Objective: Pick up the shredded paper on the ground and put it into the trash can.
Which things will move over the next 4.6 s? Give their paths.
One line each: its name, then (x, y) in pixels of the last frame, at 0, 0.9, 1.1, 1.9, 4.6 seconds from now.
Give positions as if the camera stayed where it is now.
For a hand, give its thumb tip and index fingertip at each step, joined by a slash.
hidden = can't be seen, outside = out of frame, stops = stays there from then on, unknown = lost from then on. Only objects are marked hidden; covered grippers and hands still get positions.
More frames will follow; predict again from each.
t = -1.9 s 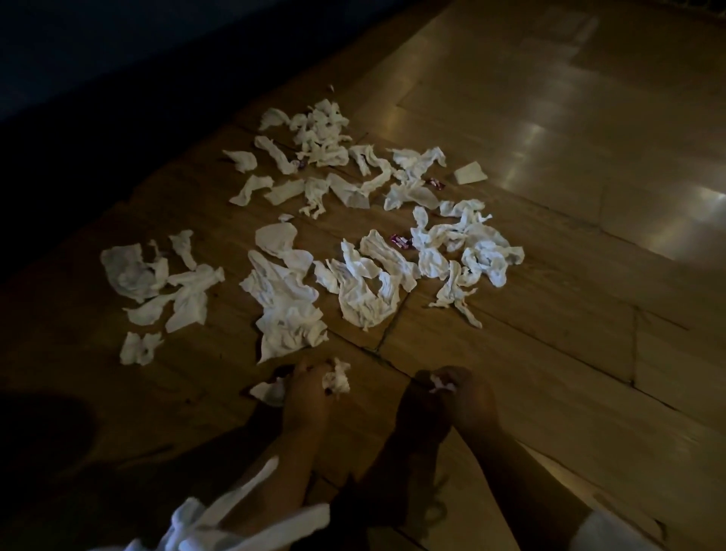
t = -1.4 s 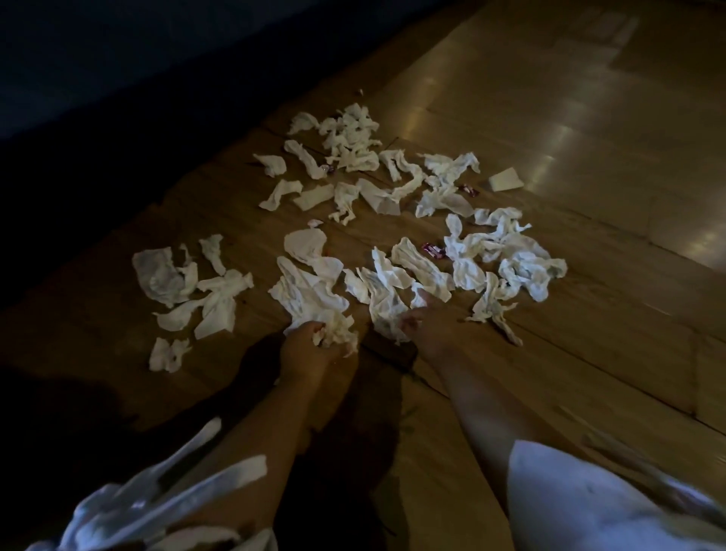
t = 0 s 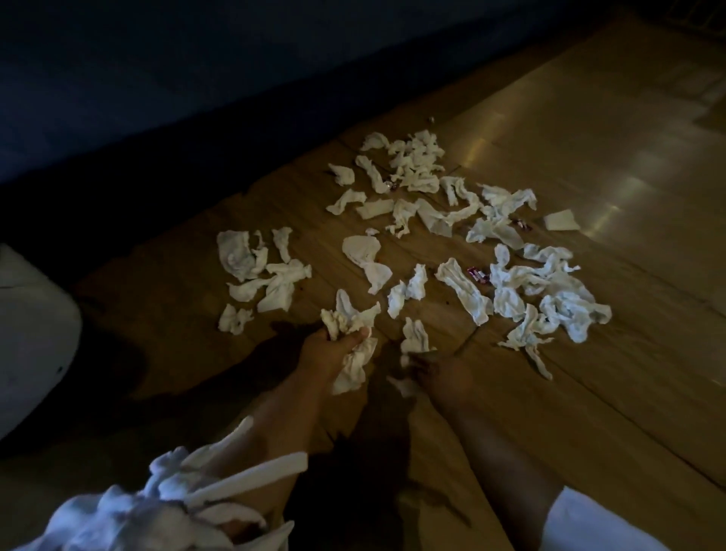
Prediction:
large white tissue bunch: (352, 339) outside outside outside hidden
crumpled white tissue bunch: (413, 347) outside outside hidden hidden
shredded white tissue bunch: (259, 278) (259, 278) (259, 278) (259, 278) (288, 278)
right hand: (413, 365)/(409, 357) outside outside outside (378, 310)/(374, 309)

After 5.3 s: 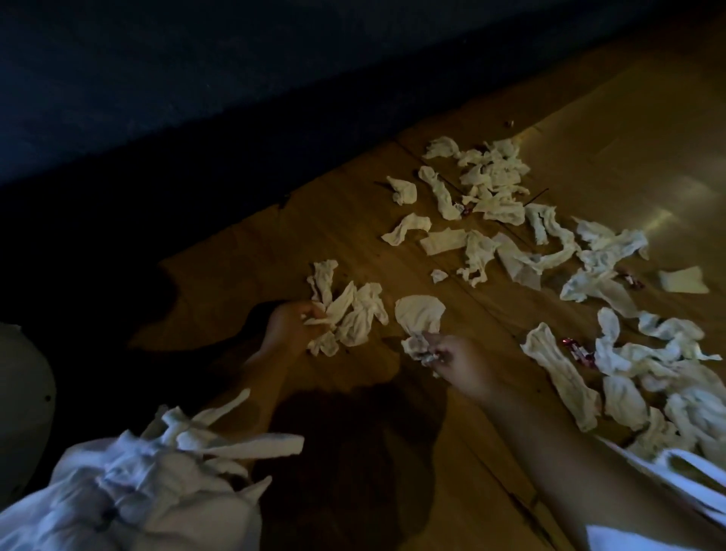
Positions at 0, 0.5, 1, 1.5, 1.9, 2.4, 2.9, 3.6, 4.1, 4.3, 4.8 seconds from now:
shredded white tissue bunch: (349, 316) (338, 358) outside hidden hidden hidden hidden hidden hidden hidden hidden
twisted white tissue bunch: (420, 327) (419, 371) (53, 269) hidden outside hidden hidden hidden hidden hidden hidden
small white tissue bunch: hidden hidden (365, 342) (365, 342) (365, 342) (365, 342) (365, 342) (360, 295) (400, 326) (455, 345) (499, 368)
long white tissue bunch: (563, 375) (563, 375) (563, 375) (563, 375) (563, 375) (563, 375) (563, 375) (563, 375) (527, 386) (583, 396) (589, 425)
left hand: (326, 327)/(324, 320) (313, 364)/(310, 356) outside unknown
right hand: (428, 360)/(421, 346) (415, 374)/(414, 363) outside unknown

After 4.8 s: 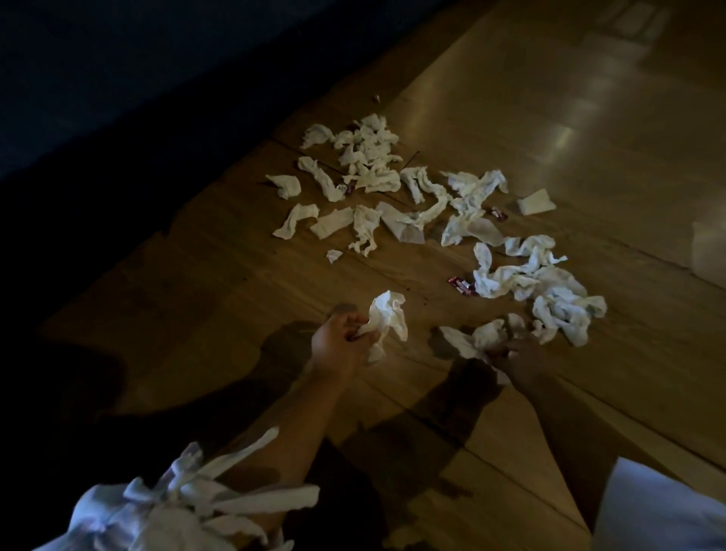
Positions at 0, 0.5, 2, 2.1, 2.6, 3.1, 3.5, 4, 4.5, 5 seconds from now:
small white tissue bunch: (385, 320) (333, 341) hidden hidden hidden hidden hidden hidden hidden hidden
long white tissue bunch: (482, 343) (402, 349) hidden hidden hidden hidden hidden hidden hidden hidden
white tissue strip bunch: (501, 278) (501, 278) (501, 278) (501, 278) (501, 278) (501, 278) (501, 278) (501, 278) (517, 281) (485, 256)
white tissue wad with wrapper: (565, 304) (565, 304) (565, 304) (565, 304) (565, 304) (565, 304) (565, 304) (567, 282) (567, 288) (558, 283)
left hand: (377, 334)/(363, 316) (325, 359)/(314, 337) unknown
right hand: (486, 362)/(487, 359) (411, 358)/(412, 350) unknown

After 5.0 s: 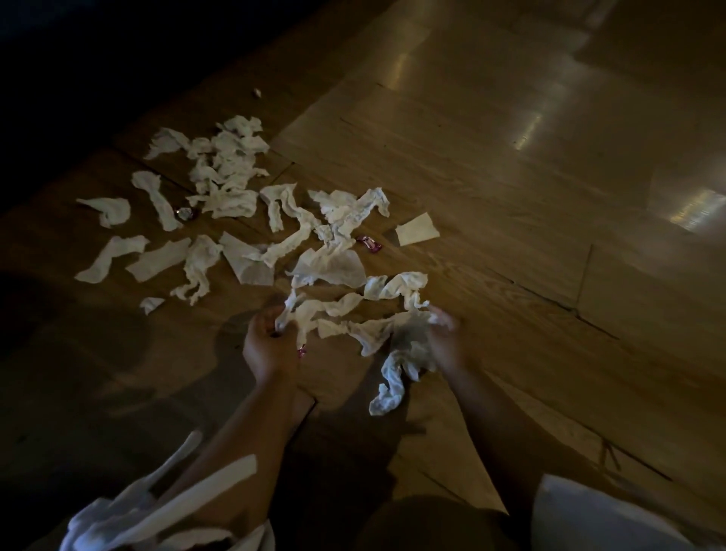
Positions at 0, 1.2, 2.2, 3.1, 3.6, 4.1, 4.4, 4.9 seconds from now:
white tissue strip bunch: (315, 312) (387, 346) (277, 325) (271, 318) (264, 324) (249, 316) (205, 263) hidden
white tissue wad with wrapper: (408, 341) (435, 294) (346, 412) (348, 342) (329, 336) (349, 321) (346, 286) hidden
left hand: (294, 322)/(281, 307) (391, 367)/(389, 348) (278, 337)/(263, 326) (274, 322)/(269, 321) (266, 331)/(261, 328) (248, 321)/(244, 320) (219, 268)/(222, 273) unknown
right hand: (423, 320)/(425, 309) (452, 300)/(452, 288) (338, 383)/(332, 376) (352, 321)/(351, 310) (322, 348)/(326, 330) (333, 315)/(356, 319) (319, 283)/(333, 296) unknown

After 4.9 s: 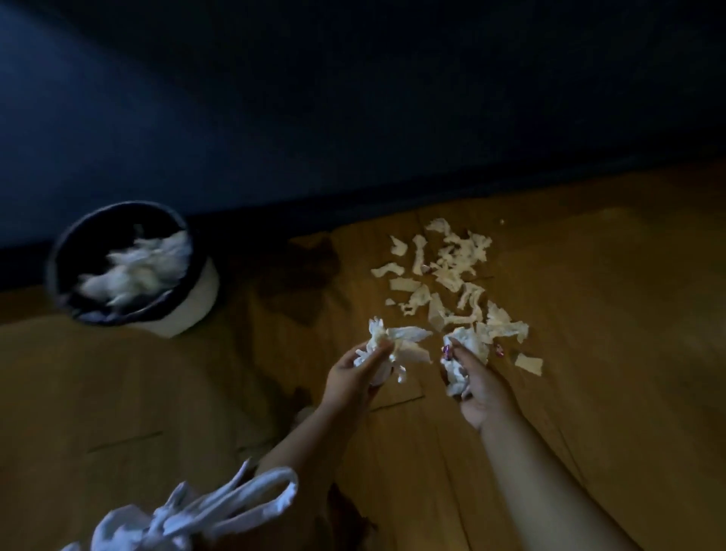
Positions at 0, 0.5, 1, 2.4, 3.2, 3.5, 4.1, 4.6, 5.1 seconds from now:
white tissue strip bunch: (388, 347) (76, 303) (35, 245) (44, 237) hidden hidden hidden hidden hidden
white tissue wad with wrapper: (459, 360) (168, 293) (99, 239) (72, 217) hidden hidden hidden hidden hidden
left hand: (391, 349)/(389, 347) (79, 296)/(109, 303) (47, 246)/(56, 254) (94, 245)/(106, 245) (437, 357)/(438, 361) (468, 344)/(468, 346) (484, 337)/(480, 329) (470, 348)/(470, 328) (456, 344)/(455, 337)
right hand: (443, 344)/(437, 345) (186, 285)/(189, 289) (111, 241)/(123, 244) (157, 236)/(154, 236) (487, 377)/(474, 375) (519, 369)/(509, 367) (521, 353)/(522, 347) (525, 364)/(525, 356) (491, 354)/(490, 348)

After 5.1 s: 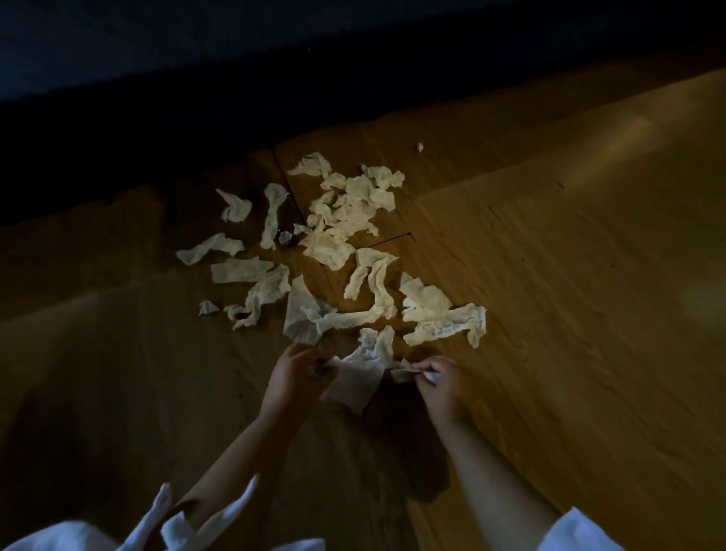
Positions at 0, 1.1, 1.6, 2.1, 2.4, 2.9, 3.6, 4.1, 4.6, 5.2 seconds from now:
torn white tissue bunch: (361, 370) (335, 338) (238, 327) (214, 272) outside hidden hidden hidden hidden hidden
white paper scrap bunch: (442, 316) (412, 295) (337, 294) (327, 294) (120, 277) hidden hidden hidden hidden hidden
left hand: (331, 369)/(331, 355) (335, 339)/(334, 330) (242, 337)/(226, 326) (219, 274)/(218, 281) outside unknown
right hand: (416, 377)/(412, 364) (406, 298)/(416, 282) (338, 304)/(341, 289) (314, 293)/(329, 289) (76, 243)/(140, 263) unknown

